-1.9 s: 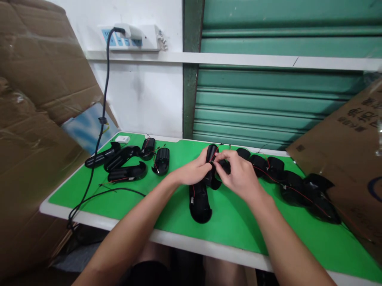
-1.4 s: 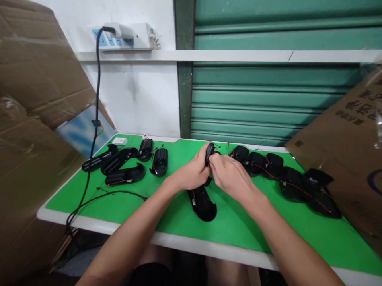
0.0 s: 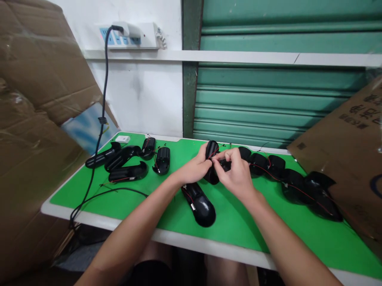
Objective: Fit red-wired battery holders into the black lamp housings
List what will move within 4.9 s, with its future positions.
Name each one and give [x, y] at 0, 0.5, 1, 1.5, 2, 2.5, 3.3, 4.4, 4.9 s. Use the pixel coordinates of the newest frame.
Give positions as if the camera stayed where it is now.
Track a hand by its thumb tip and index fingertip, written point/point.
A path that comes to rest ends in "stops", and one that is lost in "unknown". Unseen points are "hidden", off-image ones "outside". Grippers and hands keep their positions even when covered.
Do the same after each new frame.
black lamp housing with red wire: [212, 159] [213, 159] [221, 155] [220, 159] [219, 160] [194, 147] [193, 150] stops
black lamp housing with red wire: [199, 205] [199, 205] [199, 205] [199, 205] [199, 205] [199, 205] [210, 172] [218, 171] [216, 167]
left hand: [212, 161]/[215, 144] [214, 162]/[217, 144] [217, 158]/[220, 139] [217, 161]/[221, 146] [217, 167]/[222, 148] [195, 147]/[192, 134] [214, 152]/[223, 158] [230, 162]/[228, 166] [226, 154]/[224, 157]
right hand: [215, 160]/[225, 162] [216, 161]/[221, 162] [221, 159]/[225, 133] [218, 163]/[220, 137] [217, 164]/[218, 141] [211, 171]/[216, 170] [219, 173]/[208, 152] [235, 152]/[235, 154] [228, 152]/[228, 154]

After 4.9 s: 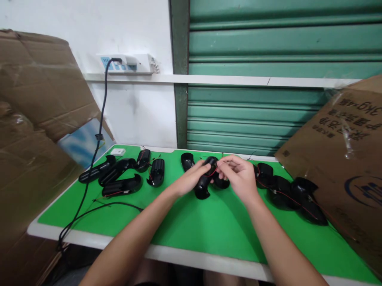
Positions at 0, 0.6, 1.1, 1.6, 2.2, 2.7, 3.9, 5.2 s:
black lamp housing with red wire: [205, 177] [207, 178] [204, 173] [203, 171] [199, 164] [205, 167] [206, 173] [205, 169]
left hand: [214, 164]/[215, 167] [211, 166]/[216, 162] [205, 161]/[212, 157] [205, 160]/[211, 156] [206, 160]/[201, 150] [209, 179]/[201, 150] [210, 182]/[207, 152] [206, 169]/[205, 149]
right hand: [216, 163]/[217, 165] [212, 162]/[216, 161] [210, 167]/[206, 165] [208, 166]/[208, 160] [208, 164]/[207, 159] [211, 167]/[204, 162] [210, 169]/[216, 160] [209, 171]/[210, 168]

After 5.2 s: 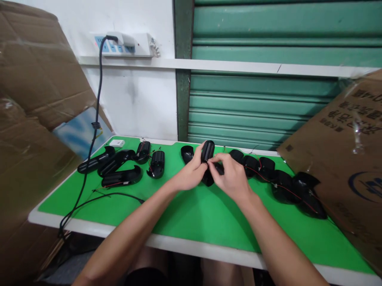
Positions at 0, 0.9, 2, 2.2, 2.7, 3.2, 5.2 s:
black lamp housing with red wire: [208, 161] [213, 165] [184, 142] [186, 145] [191, 150] [183, 152] hidden
black lamp housing with red wire: [219, 168] [219, 168] [219, 168] [219, 168] [219, 168] [210, 171] hidden
left hand: [208, 162]/[207, 141] [212, 164]/[214, 147] [187, 139]/[185, 133] [188, 142]/[186, 149] [195, 147]/[192, 155] [183, 143]/[186, 147] unknown
right hand: [211, 163]/[213, 161] [214, 165]/[214, 139] [239, 151]/[251, 164] [226, 160]/[232, 164] [217, 181]/[222, 159] [214, 177]/[217, 162] unknown

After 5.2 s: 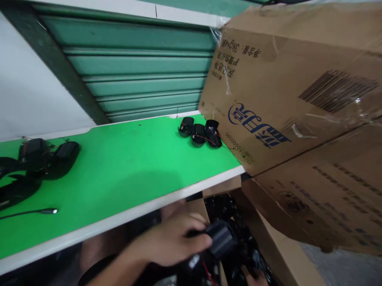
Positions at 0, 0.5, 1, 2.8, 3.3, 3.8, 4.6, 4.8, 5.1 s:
black lamp housing with red wire: [63, 159] [63, 159] [63, 159] [63, 159] [81, 163] [119, 137] [130, 137] [129, 135] [138, 138]

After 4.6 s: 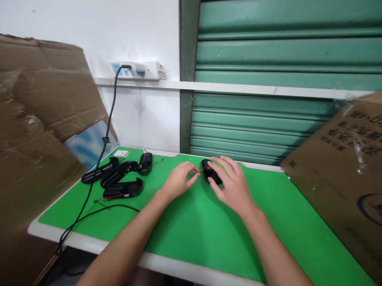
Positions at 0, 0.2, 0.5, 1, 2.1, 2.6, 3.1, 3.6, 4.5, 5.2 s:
black lamp housing with red wire: [211, 172] [208, 169] [210, 172] [205, 170] [203, 193] [202, 192] [201, 193] [207, 185] [208, 192] [207, 186]
left hand: [198, 173]/[198, 173] [207, 177]/[206, 171] [205, 170]/[203, 172] [202, 163]/[202, 168] [205, 182]/[211, 192] [203, 178]/[210, 191] [202, 178]/[208, 190] [208, 181]/[212, 176] [215, 180]/[219, 178] [208, 173]/[213, 172]
right hand: [211, 177]/[208, 164] [214, 177]/[204, 168] [222, 167]/[220, 167] [209, 171]/[207, 169] [206, 186]/[204, 186] [205, 187]/[203, 187] [204, 189]/[201, 189] [230, 169]/[225, 164] [220, 174]/[216, 159] [211, 173]/[213, 172]

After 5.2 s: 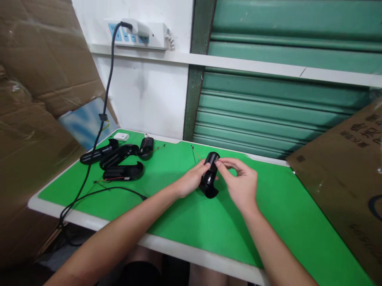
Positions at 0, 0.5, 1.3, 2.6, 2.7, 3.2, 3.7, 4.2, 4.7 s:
left hand: [213, 162]/[217, 161] [207, 161]/[214, 160] [209, 164]/[217, 160] [205, 166]/[214, 160] [205, 163]/[213, 158] [209, 162]/[216, 159] [207, 163]/[214, 161] [208, 182]/[214, 159] [209, 173]/[214, 157]
right hand: [216, 162]/[218, 160] [212, 168]/[208, 166] [212, 172]/[213, 160] [211, 172]/[213, 170] [211, 172]/[216, 168] [212, 172]/[215, 166] [211, 172]/[213, 169] [212, 175]/[211, 177] [212, 171]/[216, 166]

